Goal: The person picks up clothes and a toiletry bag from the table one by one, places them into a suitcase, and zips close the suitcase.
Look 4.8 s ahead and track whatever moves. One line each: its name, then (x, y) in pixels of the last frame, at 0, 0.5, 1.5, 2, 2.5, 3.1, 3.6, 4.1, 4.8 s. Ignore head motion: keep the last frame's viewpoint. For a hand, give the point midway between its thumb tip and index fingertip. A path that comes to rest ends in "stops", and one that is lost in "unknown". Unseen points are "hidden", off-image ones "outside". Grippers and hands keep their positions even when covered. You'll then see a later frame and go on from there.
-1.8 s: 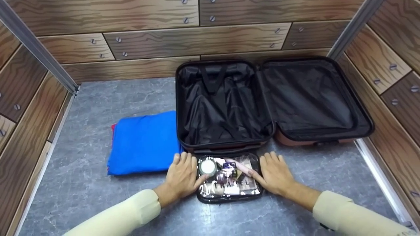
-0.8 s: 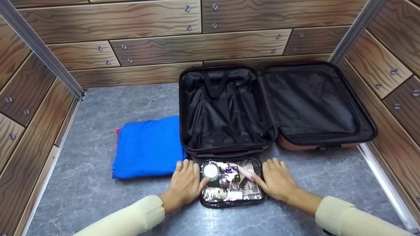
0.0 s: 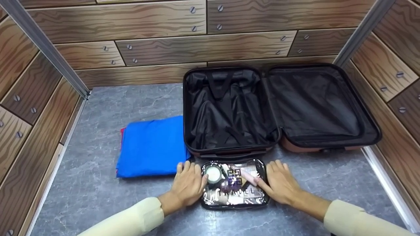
clear toiletry bag with black trim: (234, 184) (231, 186) (234, 143) (232, 122) (229, 117) (228, 118) (227, 117) (227, 116) (223, 107)
left hand: (209, 176) (205, 179) (203, 140) (204, 119) (204, 113) (204, 113) (204, 113) (203, 112) (203, 102)
right hand: (265, 176) (263, 179) (271, 140) (265, 121) (259, 116) (256, 118) (255, 118) (251, 123) (249, 116)

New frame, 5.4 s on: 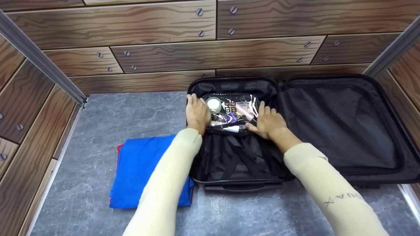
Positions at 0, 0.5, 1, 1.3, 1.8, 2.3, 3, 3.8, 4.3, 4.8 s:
left hand: (209, 109) (209, 109) (208, 110) (208, 109) (214, 111) (217, 121) (214, 129) (213, 168) (221, 176) (220, 177)
right hand: (259, 118) (259, 117) (259, 117) (259, 117) (262, 118) (264, 125) (272, 131) (276, 165) (267, 175) (268, 175)

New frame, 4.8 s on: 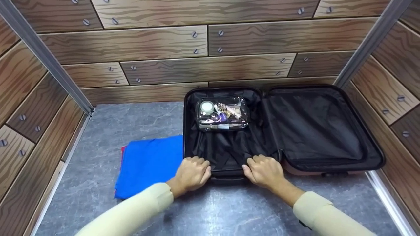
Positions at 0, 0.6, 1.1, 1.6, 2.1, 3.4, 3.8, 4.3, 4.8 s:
folded blue shirt: (152, 167) (152, 167) (152, 167) (152, 167) (152, 167) (153, 164) (152, 165) (150, 160) (146, 153)
left hand: (212, 170) (182, 175) (163, 181) (152, 188) (151, 188) (152, 185) (148, 181) (141, 170) (135, 150)
right hand: (254, 167) (247, 165) (197, 176) (176, 185) (173, 184) (173, 182) (175, 176) (173, 168) (171, 149)

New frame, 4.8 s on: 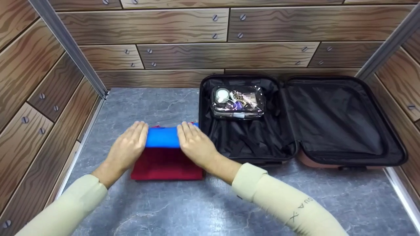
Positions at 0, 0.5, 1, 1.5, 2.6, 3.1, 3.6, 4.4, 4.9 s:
folded blue shirt: (163, 136) (169, 118) (184, 107) (202, 104) (238, 104) (246, 87) (243, 102) (238, 114) (238, 121)
left hand: (153, 133) (159, 107) (174, 92) (190, 89) (225, 88) (234, 75) (233, 99) (231, 128) (232, 138)
right hand: (188, 134) (199, 112) (215, 100) (231, 95) (265, 94) (275, 79) (269, 104) (265, 128) (264, 139)

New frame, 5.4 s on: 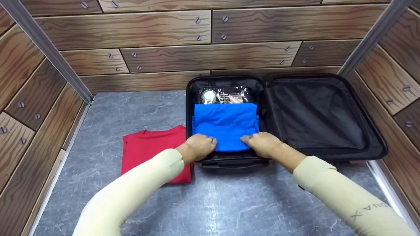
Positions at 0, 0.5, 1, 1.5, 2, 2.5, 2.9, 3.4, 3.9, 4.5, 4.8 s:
folded blue shirt: (226, 127) (226, 130) (227, 133) stops
left hand: (216, 148) (216, 154) (217, 154) (224, 129) (224, 132) (225, 135) (224, 136) (225, 135) (224, 137) (214, 132) (207, 133)
right hand: (253, 146) (255, 149) (261, 152) (246, 129) (239, 132) (238, 135) (240, 135) (240, 134) (241, 132) (224, 128) (219, 129)

